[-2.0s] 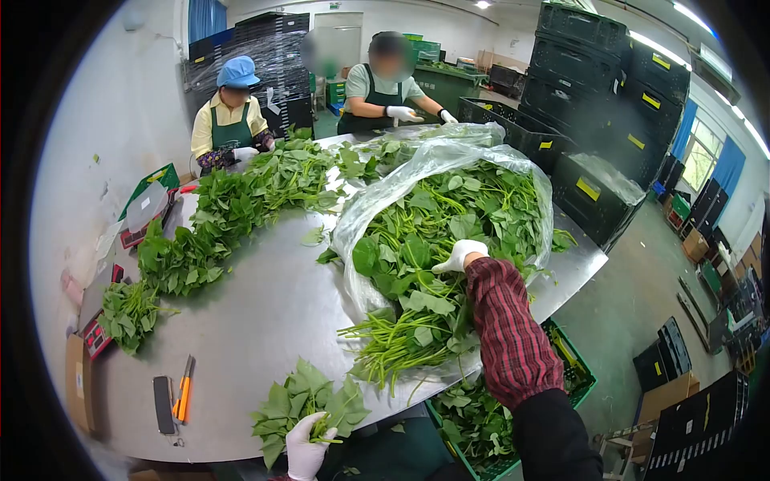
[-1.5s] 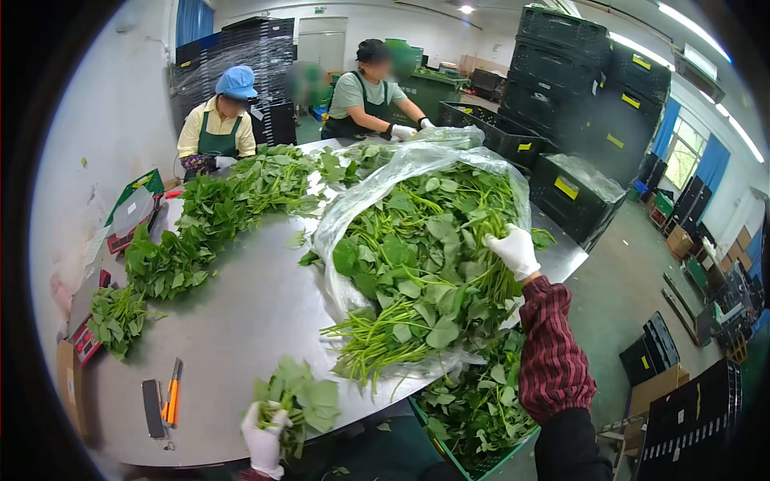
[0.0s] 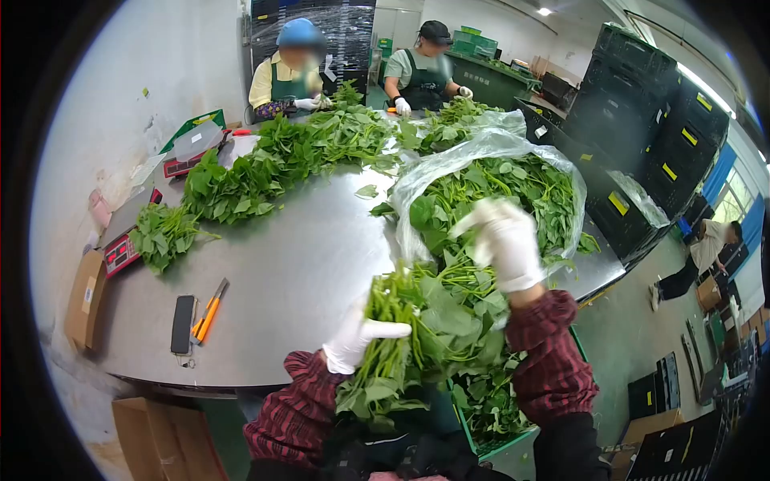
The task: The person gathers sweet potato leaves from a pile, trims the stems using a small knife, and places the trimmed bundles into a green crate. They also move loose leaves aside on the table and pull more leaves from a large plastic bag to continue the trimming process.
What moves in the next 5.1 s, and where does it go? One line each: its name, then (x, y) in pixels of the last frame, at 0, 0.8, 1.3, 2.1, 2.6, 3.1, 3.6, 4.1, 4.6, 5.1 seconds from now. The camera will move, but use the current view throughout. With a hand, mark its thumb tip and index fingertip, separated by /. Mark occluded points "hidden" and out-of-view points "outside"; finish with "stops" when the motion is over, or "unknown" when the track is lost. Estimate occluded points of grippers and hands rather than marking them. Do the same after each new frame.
orange-handled knife: (211, 313) (211, 313) (210, 314) (320, 337) (480, 387) (504, 399) (518, 409) (505, 395) (515, 407) (521, 410)
bunch of sweet potato leaves: (395, 343) (258, 348) (224, 422) (271, 373) (462, 383) (482, 397) (504, 400) (507, 400) (515, 380) (542, 412)
left hand: (404, 327)/(405, 287) (216, 331)/(228, 322) (224, 431)/(222, 420) (271, 395)/(266, 379) (468, 416)/(472, 386) (485, 425)/(487, 410) (506, 392)/(511, 380) (507, 397)/(505, 381) (510, 401)/(515, 386) (521, 411)/(523, 401)
right hand: (489, 199)/(482, 222) (466, 230)/(475, 232) (195, 311)/(221, 323) (298, 367)/(300, 342) (470, 382)/(472, 383) (497, 393)/(497, 395) (530, 401)/(538, 391) (518, 395)/(520, 395) (529, 403)/(531, 402) (532, 404)/(536, 395)

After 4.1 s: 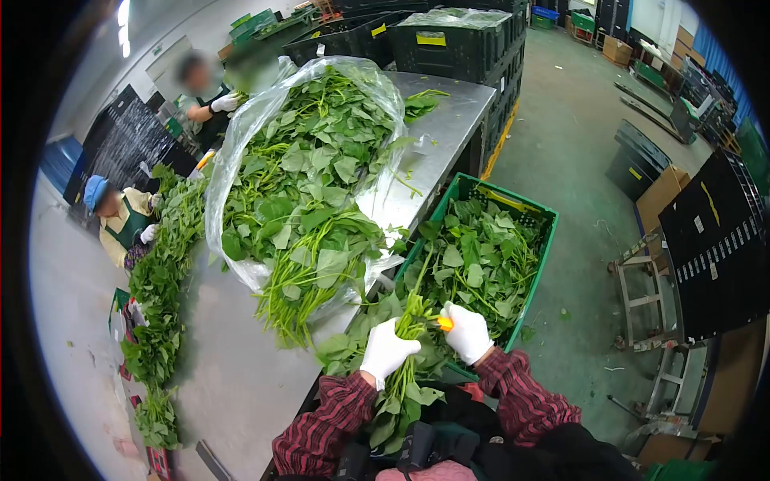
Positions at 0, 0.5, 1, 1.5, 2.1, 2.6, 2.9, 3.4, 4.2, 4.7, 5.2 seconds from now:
orange-handled knife: (444, 322) (458, 333) (455, 341) (468, 317) (324, 360) (411, 300) (403, 312) (348, 327) (298, 322) (305, 334) (218, 381)
bunch of sweet potato leaves: (395, 367) (385, 340) (414, 377) (201, 369) (320, 416) (154, 332) (177, 293) (187, 301) stops
bunch of long-stemmed sweet potato leaves: (315, 271) (315, 271) (315, 271) (315, 271) (315, 271) (315, 271) (315, 271) (315, 271) (305, 292) (308, 291) (205, 342)
left hand: (418, 345)/(409, 326) (430, 342)/(421, 325) (423, 366)/(422, 349) (234, 395)/(223, 379) (316, 399)/(329, 375) (206, 363)/(202, 344) (199, 327)/(210, 313) (267, 299)/(261, 285) (267, 314)/(262, 303) (288, 324)/(283, 311) (268, 369)/(267, 359)
right hand: (448, 318)/(452, 316) (455, 329)/(457, 326) (449, 335)/(447, 321) (460, 315)/(471, 321) (348, 342)/(348, 333) (413, 299)/(426, 304) (408, 311)/(422, 315) (356, 332)/(366, 334) (299, 326)/(306, 329) (308, 326)/(313, 333) (249, 382)/(255, 358)

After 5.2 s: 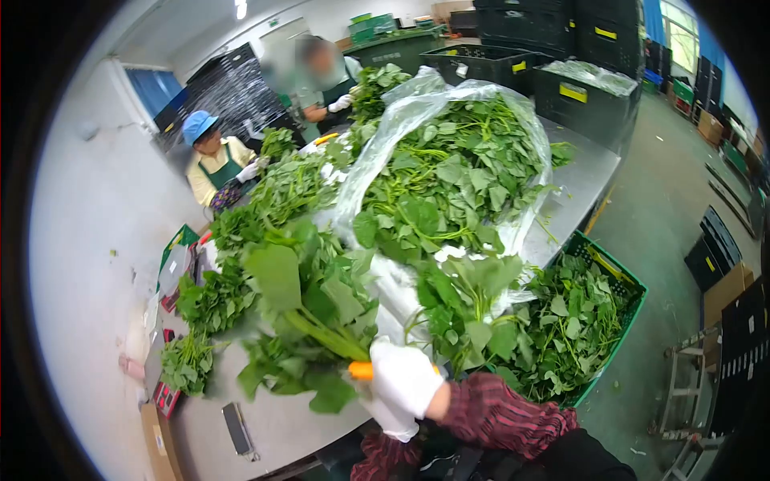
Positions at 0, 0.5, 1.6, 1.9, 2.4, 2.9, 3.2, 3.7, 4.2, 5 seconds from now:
orange-handled knife: (362, 370) (464, 311) (500, 351) (489, 353) (483, 349) (528, 314) (393, 311) (340, 309) (381, 277) (358, 337)
bunch of long-stemmed sweet potato leaves: (319, 319) (354, 339) (380, 345) (369, 334) (364, 326) (329, 319) (326, 330) (311, 329) stops
left hand: (384, 366)/(385, 356) (370, 398)/(367, 390) (368, 346)/(377, 319) (376, 347)/(385, 337) (392, 359)/(424, 325) (338, 306)/(328, 290) (320, 309)/(312, 297) (300, 314)/(293, 303) (299, 315)/(293, 305) (292, 319)/(283, 306)
right hand: (367, 375)/(383, 353) (442, 314)/(450, 297) (483, 357)/(491, 344) (474, 354)/(486, 334) (473, 347)/(479, 346) (504, 311)/(510, 299) (376, 331)/(375, 292) (336, 322)/(340, 306) (364, 279)/(369, 280) (346, 342)/(357, 340)

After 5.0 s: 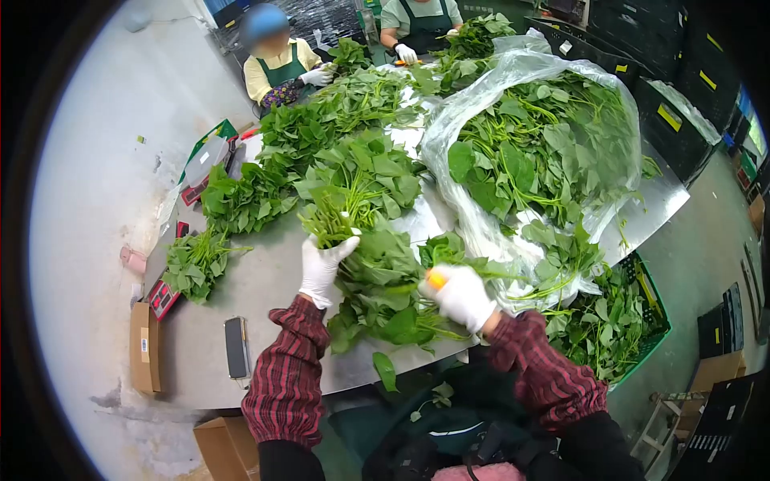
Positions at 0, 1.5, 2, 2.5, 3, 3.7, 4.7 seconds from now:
orange-handled knife: (434, 280) (473, 300) (460, 299) (460, 274) (548, 194) (433, 343) (591, 351)
bunch of long-stemmed sweet potato leaves: (367, 259) (400, 302) (395, 300) (390, 301) (251, 266) (242, 311) (556, 376)
left hand: (358, 239)/(347, 220) (432, 331)/(441, 315) (432, 327)/(443, 292) (407, 315)/(404, 294) (229, 265)/(220, 250) (240, 316)/(220, 285) (550, 373)/(554, 355)
right hand: (420, 283)/(429, 283) (446, 304)/(450, 311) (437, 303)/(438, 313) (462, 282)/(472, 275) (549, 211)/(556, 194) (441, 344)/(445, 339) (580, 351)/(585, 341)

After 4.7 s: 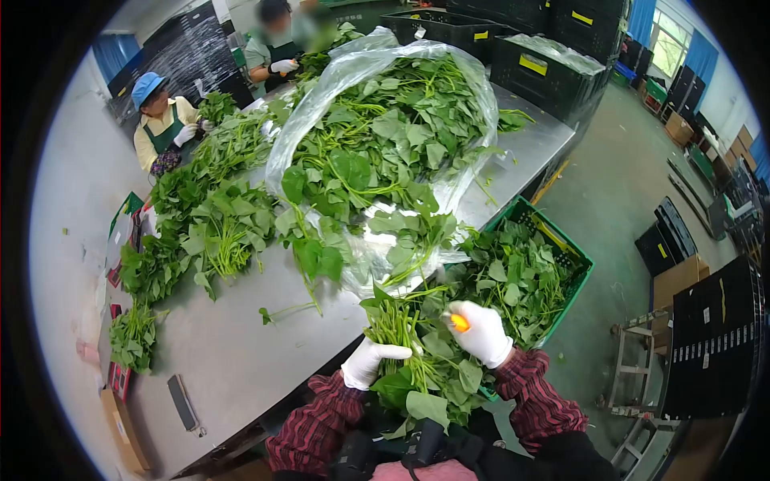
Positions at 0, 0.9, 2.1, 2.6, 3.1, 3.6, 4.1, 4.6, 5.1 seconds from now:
orange-handled knife: (458, 321) (480, 337) (520, 339) (500, 346) (506, 339) (491, 331) (418, 299) (462, 291) (493, 317)
bunch of long-stemmed sweet potato leaves: (421, 355) (452, 360) (457, 366) (452, 375) (427, 364) (136, 301) (190, 301) stops
small sprig of sweet potato leaves: hidden hidden hidden hidden hidden hidden (411, 309) (439, 265) (460, 320)
left hand: (410, 353)/(414, 335) (464, 348)/(460, 333) (470, 348)/(458, 335) (475, 359)/(469, 342) (452, 359)/(449, 335) (172, 306)/(163, 280) (236, 311)/(246, 287) (364, 330)/(366, 323) (458, 316)/(463, 304)
right hand: (446, 323)/(448, 312) (484, 337)/(485, 331) (519, 341)/(521, 340) (503, 350)/(505, 347) (497, 343)/(503, 342) (479, 332)/(488, 331) (413, 303)/(412, 269) (459, 291)/(459, 280) (469, 323)/(479, 328)

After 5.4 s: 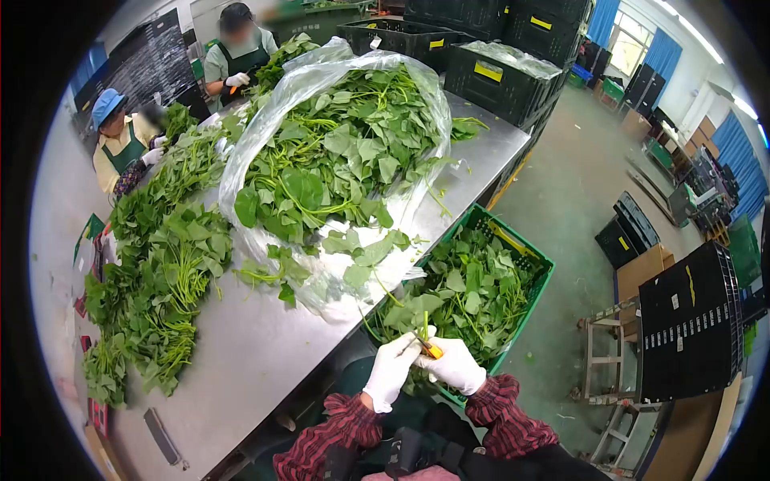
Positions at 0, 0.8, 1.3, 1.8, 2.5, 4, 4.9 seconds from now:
orange-handled knife: (434, 351) (483, 341) (439, 332) (271, 370) (380, 330) (508, 329) (388, 284)
small sprig of sweet potato leaves: (415, 343) (362, 353) (119, 319) (186, 381) (131, 286) hidden hidden
left hand: (418, 342)/(428, 331) (318, 340)/(327, 341) (98, 332)/(107, 329) (132, 390)/(144, 392) (130, 305)/(128, 286) (387, 314)/(398, 289) (367, 298)/(365, 306)
right hand: (414, 359)/(418, 358) (475, 346)/(484, 351) (422, 339)/(425, 336) (245, 366)/(232, 349) (363, 345)/(374, 348) (498, 314)/(499, 320) (370, 283)/(376, 298)

